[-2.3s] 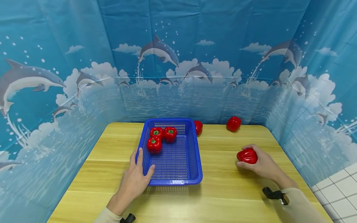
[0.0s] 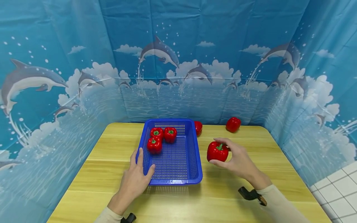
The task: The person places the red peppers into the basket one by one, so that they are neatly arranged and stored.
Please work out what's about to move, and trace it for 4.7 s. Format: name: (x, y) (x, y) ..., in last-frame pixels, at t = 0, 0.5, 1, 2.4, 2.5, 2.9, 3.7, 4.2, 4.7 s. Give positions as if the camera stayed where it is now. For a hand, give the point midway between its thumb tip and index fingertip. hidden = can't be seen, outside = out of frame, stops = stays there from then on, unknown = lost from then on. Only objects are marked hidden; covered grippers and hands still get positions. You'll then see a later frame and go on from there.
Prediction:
red bell pepper: (218, 152) (211, 152) (206, 148) (178, 137) (178, 137) (173, 137) (169, 141) (170, 145) (170, 145)
right hand: (218, 150) (214, 152) (206, 149) (181, 136) (181, 136) (177, 135) (173, 141) (174, 145) (175, 144)

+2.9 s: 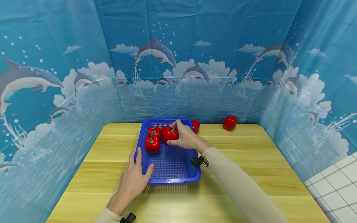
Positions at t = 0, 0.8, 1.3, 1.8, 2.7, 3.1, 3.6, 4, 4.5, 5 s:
red bell pepper: (171, 136) (167, 140) (168, 144) stops
right hand: (174, 134) (171, 140) (172, 144) (173, 143) (178, 135) (185, 130) (201, 123) (202, 126) (198, 127) (201, 130)

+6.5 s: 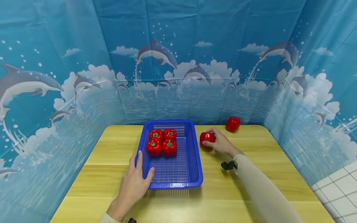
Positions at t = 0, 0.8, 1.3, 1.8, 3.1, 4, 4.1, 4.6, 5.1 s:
red bell pepper: (208, 140) (210, 140) (210, 139) (211, 137) (203, 137) (190, 142) (188, 142) (182, 142) (173, 146)
right hand: (210, 137) (214, 137) (214, 138) (214, 131) (204, 136) (194, 140) (192, 140) (185, 142) (178, 146)

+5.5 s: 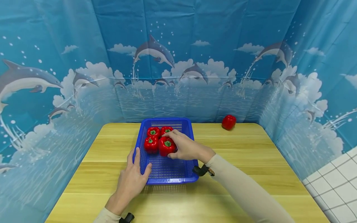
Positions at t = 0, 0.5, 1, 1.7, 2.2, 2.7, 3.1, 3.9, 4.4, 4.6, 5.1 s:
red bell pepper: (167, 146) (162, 149) (158, 153) (155, 155) (155, 157) (151, 161) stops
right hand: (170, 146) (166, 149) (162, 153) (159, 156) (159, 159) (160, 158) (161, 156) (168, 148) (181, 139) (188, 136) (210, 128)

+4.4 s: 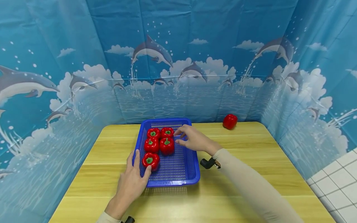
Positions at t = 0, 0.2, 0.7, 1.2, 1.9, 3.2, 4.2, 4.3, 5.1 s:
red bell pepper: (230, 121) (230, 121) (230, 121) (229, 121) (229, 122) (221, 128) (219, 135) (219, 136) (219, 141)
right hand: (181, 139) (188, 136) (211, 127) (228, 122) (233, 121) (228, 126) (223, 134) (223, 134) (222, 139)

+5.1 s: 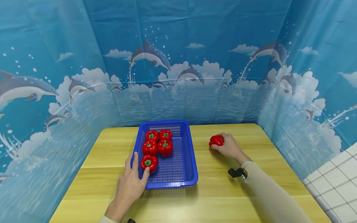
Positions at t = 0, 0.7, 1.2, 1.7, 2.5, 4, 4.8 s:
red bell pepper: (217, 142) (211, 148) (208, 148) (207, 145) (204, 140) (186, 142) (176, 148)
right hand: (220, 141) (214, 144) (211, 143) (209, 139) (208, 133) (188, 141) (178, 147)

